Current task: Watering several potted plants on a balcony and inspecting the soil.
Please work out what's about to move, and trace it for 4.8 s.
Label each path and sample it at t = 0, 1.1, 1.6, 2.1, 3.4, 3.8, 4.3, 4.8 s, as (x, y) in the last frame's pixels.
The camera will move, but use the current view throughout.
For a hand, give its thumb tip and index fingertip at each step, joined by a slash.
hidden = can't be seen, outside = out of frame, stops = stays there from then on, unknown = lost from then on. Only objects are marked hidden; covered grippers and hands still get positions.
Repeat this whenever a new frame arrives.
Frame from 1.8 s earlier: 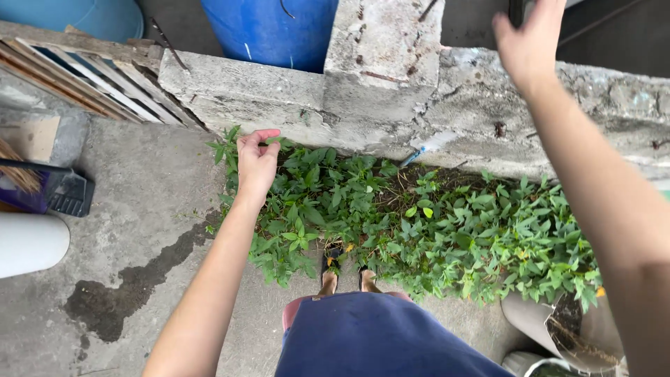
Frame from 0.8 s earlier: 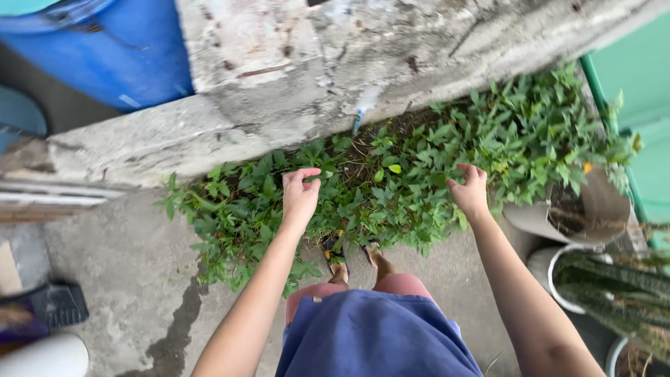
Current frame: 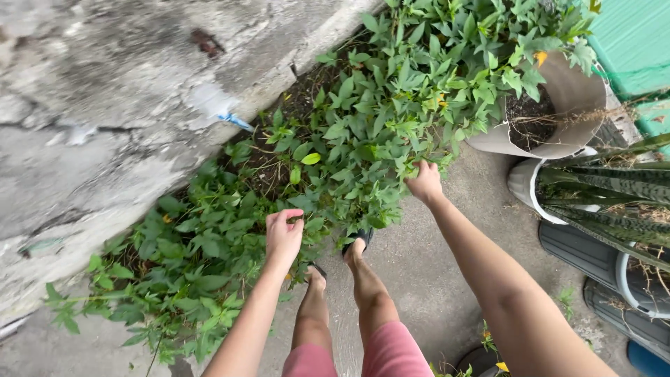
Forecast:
small yellow leaf: (442, 101) (442, 101) (397, 119) (396, 210) outside outside outside outside
left hand: (300, 221)/(299, 213) (318, 177)/(317, 170) (319, 183)/(320, 176) (332, 211)/(333, 202) outside outside outside outside
right hand: (405, 180)/(416, 162) (394, 110)/(396, 97) (397, 144)/(394, 137) (401, 220)/(400, 217) outside outside outside outside

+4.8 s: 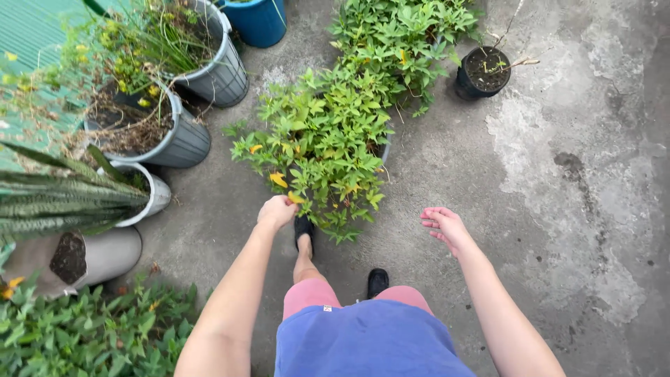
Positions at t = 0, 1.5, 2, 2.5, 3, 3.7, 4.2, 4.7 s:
left hand: (296, 207)/(293, 209) (333, 210)/(324, 198) (338, 196)/(334, 187) (362, 190)/(359, 185) (366, 200)/(363, 194) (329, 199)/(335, 188) (326, 195)/(334, 183) (337, 186)/(340, 170)
right hand: (429, 211)/(425, 211) (389, 220)/(404, 212) (381, 189)/(396, 181) (350, 198)/(346, 196) (320, 205)/(337, 182) (364, 196)/(363, 180) (365, 193)/(365, 178) (367, 182)/(366, 166)

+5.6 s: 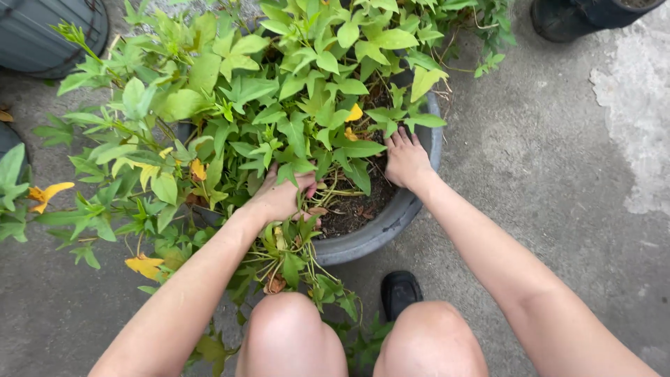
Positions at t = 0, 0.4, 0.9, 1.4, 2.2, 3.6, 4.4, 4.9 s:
left hand: (311, 224)/(305, 195) (309, 220)/(307, 195) (325, 217)/(339, 202) (121, 157)/(127, 151) (172, 171)/(158, 175) (258, 236)/(234, 206) (204, 150)/(205, 145) (247, 166)/(245, 148)
right hand: (393, 169)/(391, 133) (379, 208)/(378, 178) (407, 136)/(407, 133) (209, 192)/(207, 147) (356, 165)/(317, 167) (263, 154)/(247, 130) (339, 167)/(300, 165) (337, 171)/(297, 160)

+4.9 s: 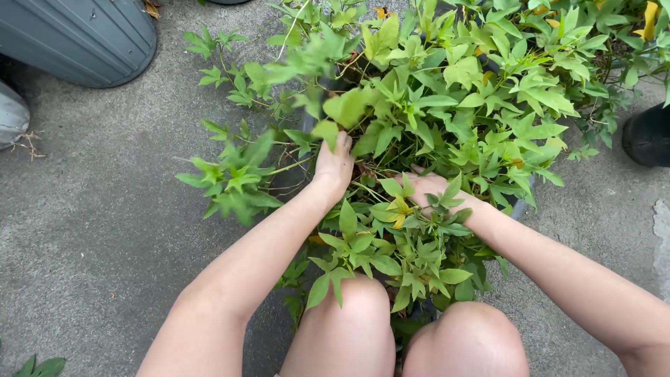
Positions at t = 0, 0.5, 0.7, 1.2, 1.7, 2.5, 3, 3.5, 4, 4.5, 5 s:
left hand: (340, 167)/(344, 150) (319, 142)/(327, 141) (327, 173)/(341, 152) (338, 169)/(340, 149) (337, 168)/(339, 150) (342, 163)/(340, 161) (330, 153)/(341, 138) (328, 178)/(306, 162) (336, 247)/(302, 186) stops
right hand: (417, 208)/(385, 182) (414, 206)/(382, 185) (415, 208)/(382, 186) (416, 207)/(385, 186) (418, 210)/(390, 180) (419, 213)/(386, 189) (411, 214)/(381, 185) (361, 158)/(373, 152) (379, 174)/(381, 101) (383, 169)/(407, 100) (347, 153)/(364, 119)

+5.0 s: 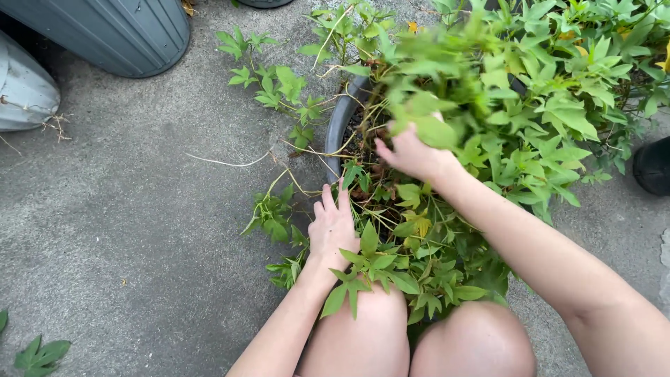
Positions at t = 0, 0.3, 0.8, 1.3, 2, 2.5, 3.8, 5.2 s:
left hand: (359, 238)/(337, 182) (353, 239)/(340, 184) (346, 234)/(342, 181) (354, 121)/(341, 128) (126, 175)/outside unknown
right hand: (378, 152)/(397, 122) (378, 161)/(367, 148) (425, 181)/(404, 156) (395, 134)/(408, 144) (383, 96)/outside outside outside outside

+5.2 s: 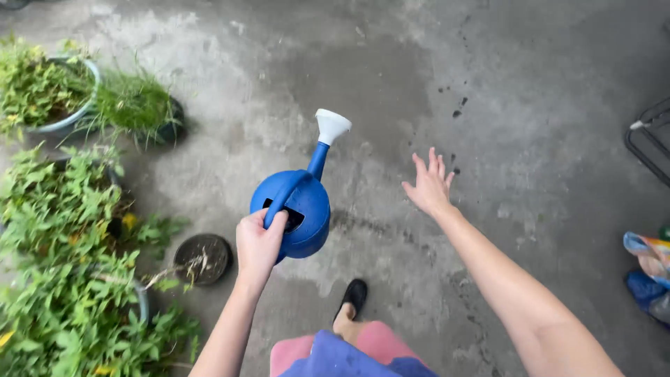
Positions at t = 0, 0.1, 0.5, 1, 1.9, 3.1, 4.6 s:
blue watering can with white nozzle: (292, 209) (304, 153) (336, 21) outside outside outside outside
left hand: (283, 207)/(286, 215) (295, 158)/(299, 166) (330, 18)/(331, 30) outside outside outside outside
right hand: (404, 175)/(417, 144) (404, 150)/(417, 120) (390, 42)/(399, 14) outside outside outside outside

